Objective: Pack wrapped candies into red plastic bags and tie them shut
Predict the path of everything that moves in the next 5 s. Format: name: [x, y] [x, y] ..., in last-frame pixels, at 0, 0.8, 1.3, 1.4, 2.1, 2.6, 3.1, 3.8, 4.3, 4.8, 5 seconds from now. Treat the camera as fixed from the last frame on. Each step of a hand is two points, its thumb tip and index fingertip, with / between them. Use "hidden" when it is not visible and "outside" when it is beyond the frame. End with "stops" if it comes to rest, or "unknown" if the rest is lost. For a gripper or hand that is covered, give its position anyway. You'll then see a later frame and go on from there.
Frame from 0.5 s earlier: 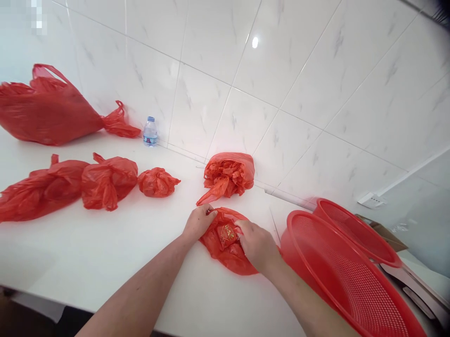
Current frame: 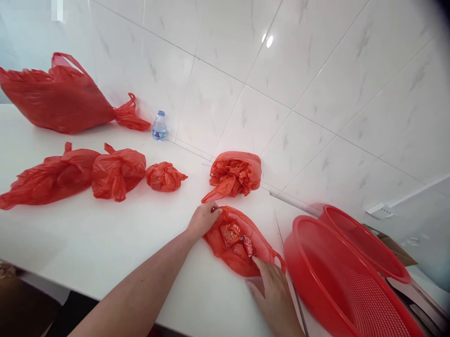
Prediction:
red plastic bag: [239, 243] [244, 247] [247, 229] [255, 222] [231, 226] [232, 225] [253, 222] [250, 236] [260, 240] [261, 257] [255, 256]
left hand: [220, 210]/[218, 215] [222, 206]/[221, 204] [219, 206]/[217, 193] [215, 202]/[213, 190] [213, 195]/[216, 197] [213, 195]/[216, 196] [212, 200]/[210, 198] [219, 195]/[212, 200] [276, 182]/[266, 188] [281, 229]/[281, 226] [267, 251]/[273, 235]
right hand: [255, 278]/[253, 262] [280, 289]/[289, 273] [304, 223]/[291, 219] [321, 219]/[306, 213] [246, 229]/[238, 219] [238, 234]/[246, 216] [293, 229]/[292, 227] [282, 234]/[280, 223] [292, 234]/[283, 228] unknown

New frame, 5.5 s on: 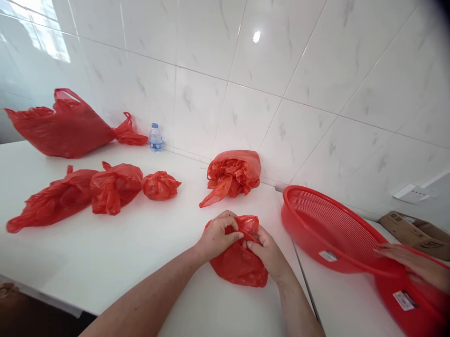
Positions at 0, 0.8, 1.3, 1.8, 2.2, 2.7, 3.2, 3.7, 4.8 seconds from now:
red plastic bag: [238, 256] [240, 253] [246, 246] [245, 230] [239, 238] [169, 207] [147, 210] stops
left hand: [241, 234]/[237, 236] [239, 235]/[240, 237] [238, 235]/[239, 235] [225, 214]/[219, 218] [240, 250]/[238, 213] [164, 202]/[172, 193] [214, 210]/[221, 198] [220, 210]/[222, 194] [229, 197]/[237, 184]
right hand: [248, 242]/[244, 230] [254, 238]/[257, 231] [261, 230]/[257, 221] [283, 224]/[282, 221] [247, 233]/[242, 228] [248, 230]/[243, 228] [250, 230]/[245, 228] [247, 231]/[241, 230] [235, 203]/[233, 198]

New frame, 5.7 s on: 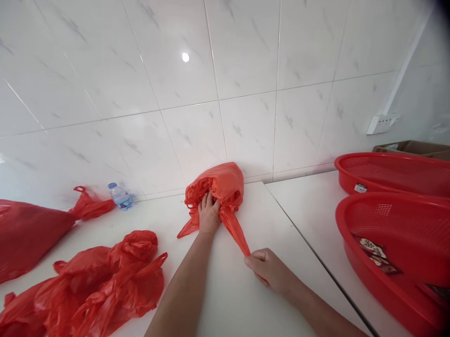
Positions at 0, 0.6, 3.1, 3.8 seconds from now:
red plastic bag: [236, 229] [260, 235] [249, 266] [247, 240]
left hand: [221, 208]/[220, 196] [225, 233]/[227, 215] [232, 266]/[223, 243] [209, 255]/[206, 234]
right hand: [247, 261]/[267, 274] [287, 260]/[279, 251] [253, 278]/[245, 274] [298, 241]/[303, 230]

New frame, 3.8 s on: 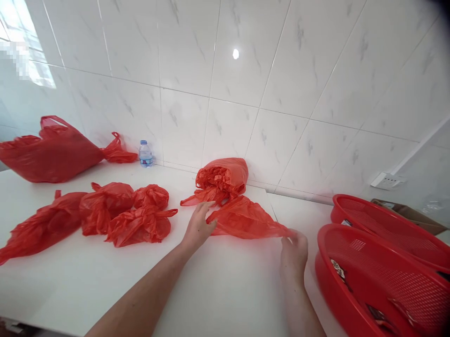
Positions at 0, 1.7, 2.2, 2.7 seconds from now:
red plastic bag: [245, 220] [233, 247] [233, 248] [240, 244]
left hand: [212, 220]/[215, 204] [226, 246]/[230, 247] [214, 249]/[229, 238] [221, 246]/[231, 249]
right hand: [283, 235]/[289, 230] [238, 247]/[238, 241] [259, 229]/[251, 231] [255, 230]/[256, 235]

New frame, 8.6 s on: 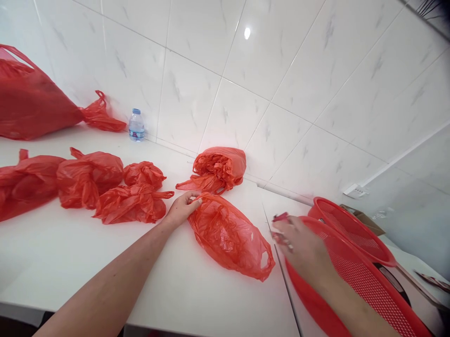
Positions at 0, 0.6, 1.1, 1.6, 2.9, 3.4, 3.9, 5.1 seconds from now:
red plastic bag: [229, 236] [230, 233] [230, 234] [231, 234] [229, 220] [240, 221] [229, 233] [221, 239]
handful of wrapped candies: [281, 227] [221, 230] [221, 230] [221, 230] [233, 220] hidden hidden hidden
left hand: [203, 200]/[202, 198] [201, 201]/[202, 197] [202, 202]/[202, 199] [202, 202]/[202, 200] [193, 193]/[194, 193] [197, 197]/[199, 186] [217, 212]/[215, 217] [217, 226]/[219, 223]
right hand: [285, 238]/[274, 228] [274, 224]/[273, 210] unknown

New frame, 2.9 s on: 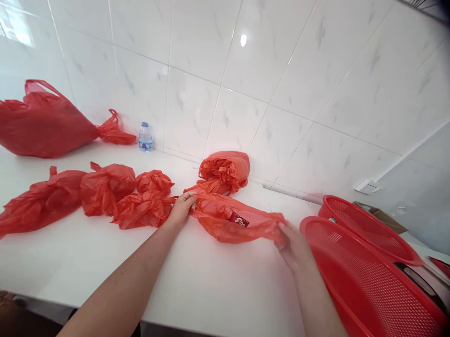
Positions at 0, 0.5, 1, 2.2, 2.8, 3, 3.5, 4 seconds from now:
red plastic bag: [236, 221] [246, 221] [236, 233] [228, 240] [230, 236] [229, 237] [234, 239] [235, 230]
left hand: [200, 197]/[200, 197] [203, 200]/[205, 190] [223, 213]/[222, 219] [224, 227]/[226, 225] [224, 218]/[227, 222] [223, 219]/[226, 222] [228, 228]/[231, 231] [223, 216]/[221, 219]

